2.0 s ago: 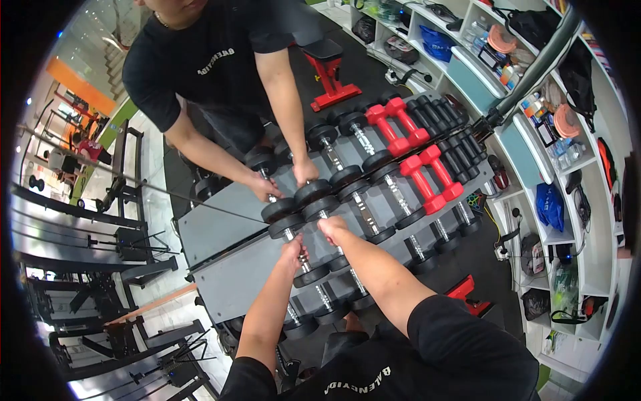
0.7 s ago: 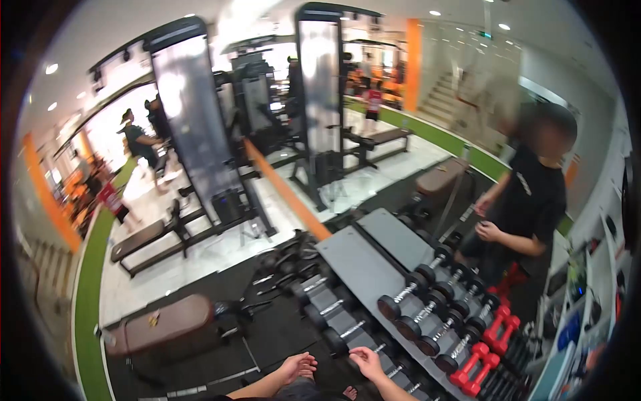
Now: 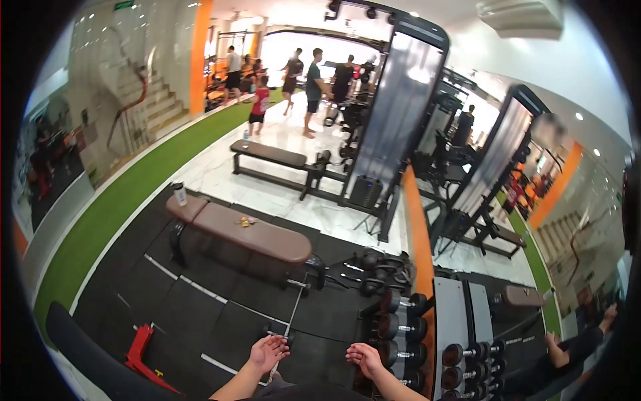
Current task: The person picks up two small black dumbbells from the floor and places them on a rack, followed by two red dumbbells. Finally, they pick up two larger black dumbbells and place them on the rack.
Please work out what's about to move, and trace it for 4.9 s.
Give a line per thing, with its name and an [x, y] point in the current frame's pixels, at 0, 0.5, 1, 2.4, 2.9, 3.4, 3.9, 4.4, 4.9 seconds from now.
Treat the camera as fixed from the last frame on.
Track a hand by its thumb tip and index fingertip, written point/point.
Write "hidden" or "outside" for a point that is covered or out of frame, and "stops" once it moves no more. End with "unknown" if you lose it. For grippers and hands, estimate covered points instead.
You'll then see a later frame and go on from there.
left hand: [269, 337]/[280, 338] [200, 356]/[209, 353] [203, 352]/[209, 348] [152, 308]/[157, 305] [132, 309]/[135, 306] [109, 272]/[113, 271] [124, 243]/[127, 244] [159, 235]/[161, 239] [191, 255]/[193, 262]
right hand: [358, 347]/[352, 346] [287, 337]/[284, 337] [273, 305]/[270, 307] [195, 281]/[195, 285] [165, 261]/[162, 265] [139, 226]/[134, 230] [155, 239]/[152, 239] [187, 292]/[185, 287] [234, 331]/[234, 324]

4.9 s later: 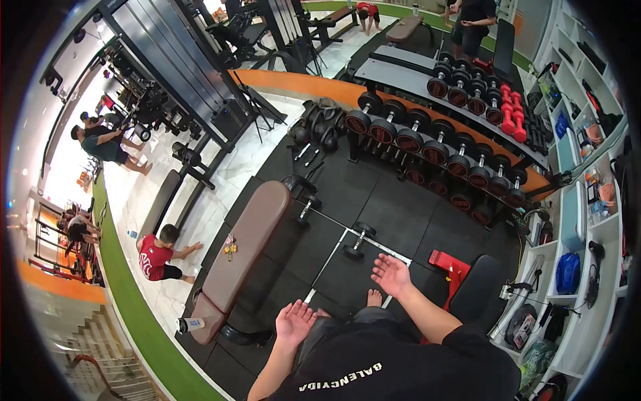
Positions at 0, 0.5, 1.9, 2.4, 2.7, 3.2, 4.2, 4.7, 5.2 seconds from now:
left hand: [290, 305]/[299, 303] [273, 247]/[280, 248] [318, 198]/[324, 200] [305, 159]/[311, 160] [292, 156]/[298, 154] [309, 161]/[313, 157] [361, 227]/[359, 219] [348, 219]/[345, 213] [342, 212]/[342, 210]
right hand: [389, 258]/[381, 258] [361, 253]/[355, 252] [412, 239]/[408, 236] [384, 165]/[379, 165] [369, 127]/[364, 129] [345, 102]/[342, 105] [342, 132]/[342, 137] [302, 148]/[304, 153] [298, 196]/[300, 196]

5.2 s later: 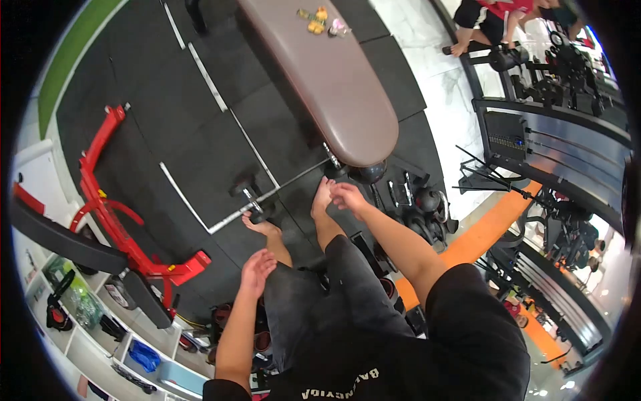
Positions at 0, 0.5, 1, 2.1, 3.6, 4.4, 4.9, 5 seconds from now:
large black dumbbell: [252, 199] [252, 200] [252, 202] [298, 288] [325, 380] [384, 373] [398, 371] [399, 369]
large black dumbbell: [333, 158] [329, 152] [324, 162] [462, 295] [261, 397] [331, 397] [370, 390] [371, 387]
left hand: [258, 254]/[265, 250] [251, 194]/[249, 196] [255, 193]/[254, 197] [319, 278]/[309, 296] [324, 385]/[327, 386] [380, 378]/[383, 378] [394, 375]/[397, 375] [396, 373]/[399, 373]
right hand: [334, 190]/[332, 191] [321, 152]/[329, 148] [317, 159]/[320, 162] [458, 279]/[461, 286] [273, 393]/[268, 396] [339, 392]/[334, 395] [378, 386]/[375, 388] [380, 384]/[377, 385]

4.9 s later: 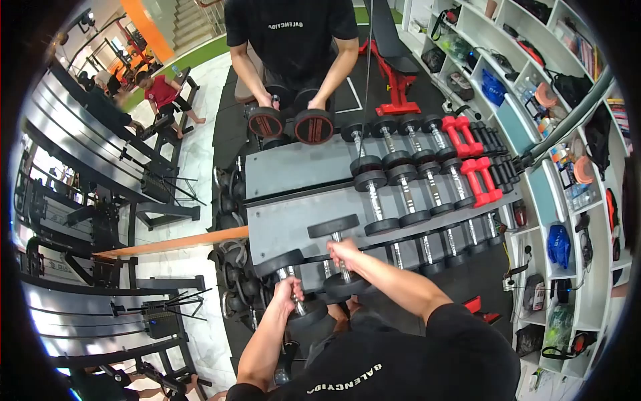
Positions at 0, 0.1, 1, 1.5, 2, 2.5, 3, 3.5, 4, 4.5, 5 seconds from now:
large black dumbbell: [292, 289] [290, 273] [293, 223] stops
large black dumbbell: [340, 257] [338, 243] [335, 212] stops
left hand: [298, 280]/[294, 284] [296, 263]/[291, 267] [300, 215]/[295, 218] [300, 212]/[298, 217] [250, 269]/[253, 265] [277, 377]/[280, 369] outside outside outside outside outside
right hand: [327, 246]/[332, 250] [324, 232]/[328, 237] [325, 203]/[326, 206] [325, 204]/[328, 208] [328, 255]/[329, 247] [292, 332]/[292, 329] [334, 373]/[336, 376] outside outside outside outside

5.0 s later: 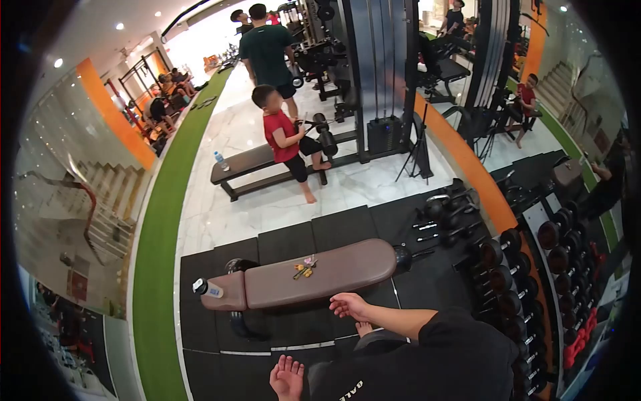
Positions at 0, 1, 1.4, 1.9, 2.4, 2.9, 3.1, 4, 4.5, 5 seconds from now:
left hand: [276, 366]/[283, 358] [301, 324]/[314, 329] [315, 333]/[327, 338] [317, 320]/[329, 329] [310, 308]/[320, 316] [307, 318]/[318, 326] [316, 342]/[327, 350] [329, 345]/[336, 354] [357, 350]/[362, 360] [394, 368]/[396, 376]
right hand: [336, 299]/[332, 303] [384, 361]/[379, 358] [399, 366]/[394, 362] [380, 387]/[376, 383] [366, 371]/[363, 367] [368, 369]/[363, 363] [365, 392]/[358, 385] outside/[364, 399] outside outside

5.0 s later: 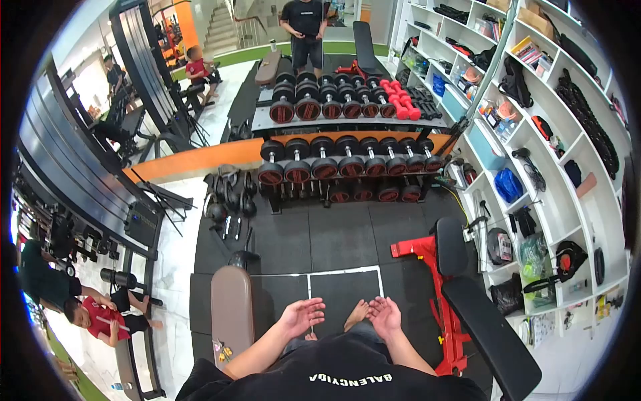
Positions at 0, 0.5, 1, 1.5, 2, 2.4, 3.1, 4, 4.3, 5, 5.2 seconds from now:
left hand: [308, 301]/[321, 300] [332, 254]/[342, 252] [304, 206]/[314, 204] [271, 186]/[278, 181] [296, 197]/[297, 190] [328, 217]/[324, 211] [376, 303]/[368, 297] [302, 276]/[296, 267] [265, 247]/[264, 241] [239, 257]/[241, 249] [234, 248]/[237, 239]
right hand: [390, 298]/[378, 299] [413, 234]/[405, 236] [373, 183]/[365, 187] [348, 140]/[343, 145] [309, 141]/[308, 147] [286, 158]/[287, 164] [316, 239]/[322, 246] [263, 215]/[267, 222] [248, 182]/[248, 188] [253, 172]/[252, 180] [254, 170]/[252, 179]

